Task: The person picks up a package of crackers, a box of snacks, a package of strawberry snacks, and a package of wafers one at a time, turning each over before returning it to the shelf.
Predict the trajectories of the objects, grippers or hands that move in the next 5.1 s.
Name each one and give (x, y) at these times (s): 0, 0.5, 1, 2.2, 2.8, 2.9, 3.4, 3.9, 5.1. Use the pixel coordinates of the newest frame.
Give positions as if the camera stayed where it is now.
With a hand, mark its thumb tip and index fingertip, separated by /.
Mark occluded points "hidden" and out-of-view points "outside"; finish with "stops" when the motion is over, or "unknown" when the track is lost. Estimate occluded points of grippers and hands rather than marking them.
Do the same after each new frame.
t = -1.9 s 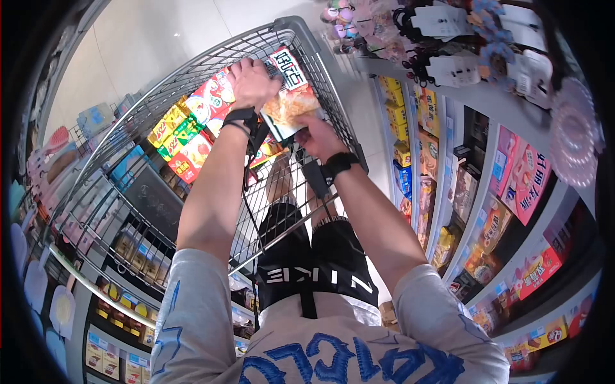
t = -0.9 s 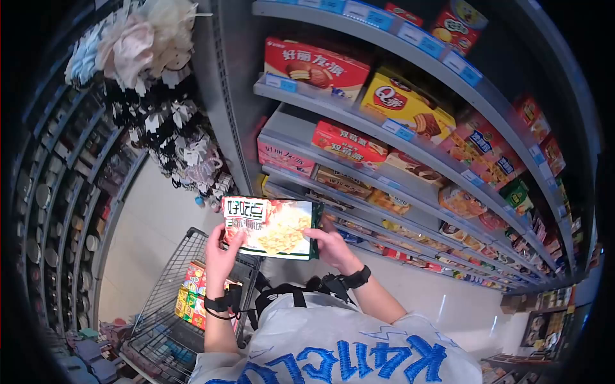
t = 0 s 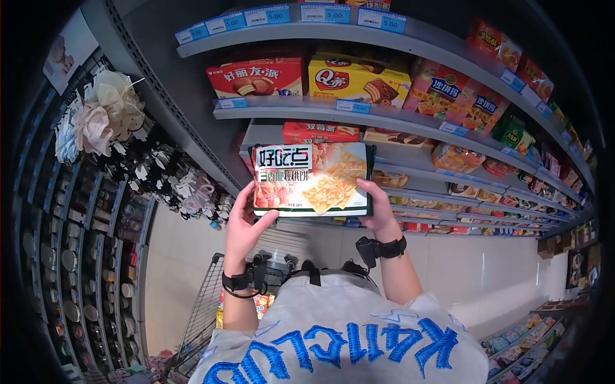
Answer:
green and white cracker package: (311, 180) (288, 166) (283, 162) (283, 165) (268, 176) (270, 178) (270, 161) (275, 163) (275, 191)
left hand: (277, 215)/(257, 183) (255, 199)/(236, 163) (260, 196)/(261, 167) (257, 199)/(203, 173) (250, 201)/(229, 176) (251, 200)/(230, 178) (274, 211)/(267, 193) (222, 192)/(222, 173) (236, 202)/(229, 179)
right hand: (360, 181)/(345, 178) (337, 171)/(327, 162) (322, 175)/(325, 156) (327, 178)/(315, 171) (318, 176)/(300, 170) (313, 177)/(299, 174) (295, 185)/(284, 179) (314, 175)/(311, 165) (326, 194)/(327, 161)

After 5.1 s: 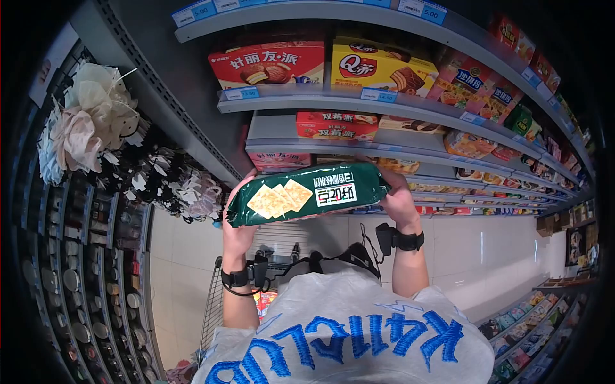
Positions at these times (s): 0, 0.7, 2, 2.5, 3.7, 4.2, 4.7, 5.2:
green and white cracker package: (307, 194) (318, 187) (292, 20) outside outside stops
left hand: (261, 209)/(250, 183) (240, 207)/(251, 190) (204, 74)/(190, 37) outside (172, 5)/outside (172, 56)/(174, 36) (278, 221)/(278, 209) (332, 290)/(317, 287)
right hand: (366, 193)/(362, 157) (382, 172)/(375, 156) (405, 42)/(399, 23) outside outside outside (355, 164)/(350, 150) (340, 268)/(332, 266)

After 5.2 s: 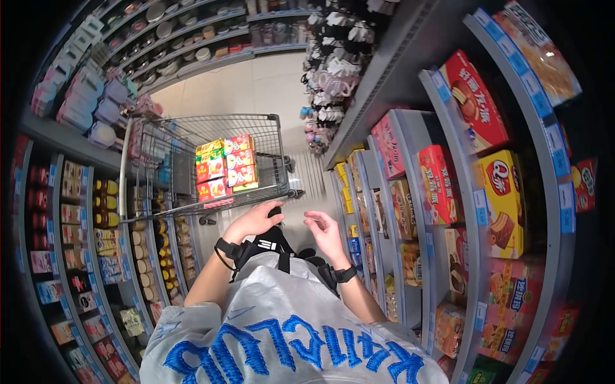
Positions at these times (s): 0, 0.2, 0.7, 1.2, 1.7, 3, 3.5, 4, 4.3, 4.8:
red SpongeBob snack box: (241, 175) (241, 175) (241, 175) (241, 174) (244, 178) (379, 229) (414, 210) (415, 208) (412, 194) (434, 248)
left hand: (284, 217)/(282, 204) (259, 203)/(258, 194) (219, 168)/(222, 165) (228, 172)/(228, 172) (233, 177)/(233, 180) (368, 218)/(379, 197) (395, 206)/(408, 177) (396, 224)/(418, 191) (408, 213)/(422, 195) (413, 215)/(426, 199)
right hand: (308, 220)/(308, 213) (276, 216)/(276, 211) (241, 173)/(246, 171) (249, 183)/(254, 185) (244, 170)/(252, 169) (379, 271)/(385, 258) (396, 250)/(406, 246) (386, 234)/(410, 249) (391, 249)/(418, 246) (402, 248)/(413, 242)

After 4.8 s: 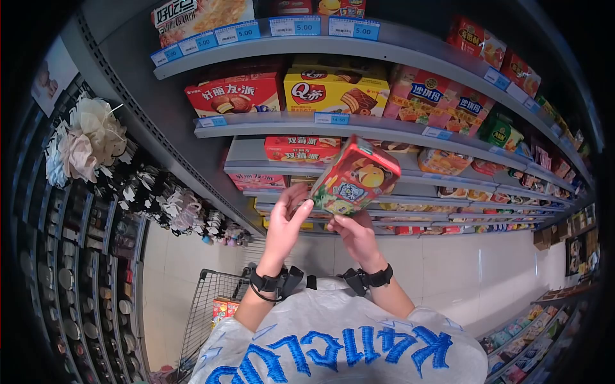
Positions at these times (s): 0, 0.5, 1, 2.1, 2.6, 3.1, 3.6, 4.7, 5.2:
red SpongeBob snack box: (354, 179) (342, 171) (326, 175) (315, 179) (310, 189) (319, 194) (305, 218) (275, 154) outside
left hand: (311, 204)/(303, 183) (320, 206)/(311, 190) (332, 213)/(303, 183) (296, 199)/(289, 181) (301, 207)/(289, 183) (313, 219)/(301, 193) (267, 201)/(284, 206) (251, 183)/(245, 146) (302, 27)/outside
right hand: (341, 216)/(339, 203) (346, 214)/(348, 196) (335, 220)/(353, 201) (347, 218)/(350, 187) (341, 225)/(344, 189) (350, 212)/(358, 192) (319, 249)/(327, 199) (314, 198)/(319, 158) (383, 36)/outside

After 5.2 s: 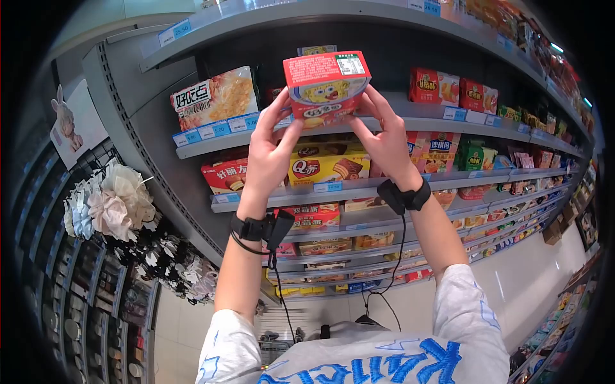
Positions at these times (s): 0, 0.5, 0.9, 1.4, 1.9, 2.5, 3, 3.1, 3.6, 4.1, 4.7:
red SpongeBob snack box: (327, 86) (319, 70) (320, 76) stops
left hand: (299, 124)/(289, 91) (305, 80)/(292, 72) (305, 82)/(302, 84) (312, 83)/(295, 70) (312, 234)/(310, 227) (306, 350)/(300, 345) outside outside outside outside outside
right hand: (353, 119)/(362, 80) (342, 84)/(345, 59) (345, 86)/(345, 71) (355, 82)/(358, 61) (344, 197)/(342, 180) (304, 338)/(287, 333) outside/(257, 375) outside/(252, 377) (255, 381)/(254, 376) (259, 373)/(258, 366) (254, 374)/(255, 370)

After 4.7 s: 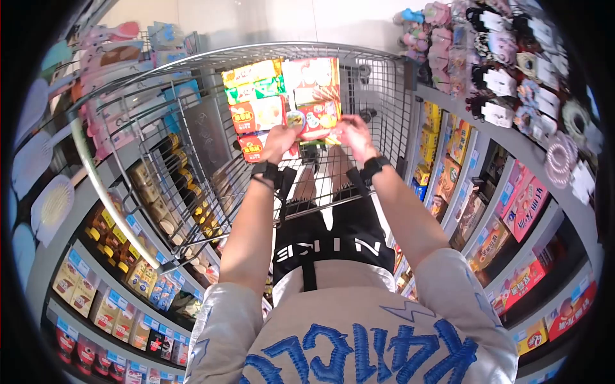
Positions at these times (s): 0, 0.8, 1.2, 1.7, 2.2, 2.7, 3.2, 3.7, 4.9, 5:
red SpongeBob snack box: (313, 120) (350, 273) (394, 340) (451, 363) (472, 360) (494, 356) (496, 359) (487, 362) stops
left hand: (300, 126)/(294, 133) (285, 316)/(282, 293) (364, 383)/(373, 377) (426, 383)/(442, 376) (457, 377)/(470, 368) (476, 376)/(496, 362) outside/(497, 366) outside/(489, 372) (468, 382)/(485, 368) (470, 383)/(484, 370)
right hand: (336, 124)/(341, 117) (370, 330)/(372, 304) (400, 369)/(412, 355) (425, 382)/(438, 373) (445, 379)/(455, 371) (470, 374)/(475, 370) outside/(479, 372) (466, 376)/(475, 369) (461, 381)/(469, 380) (461, 383)/(470, 377)

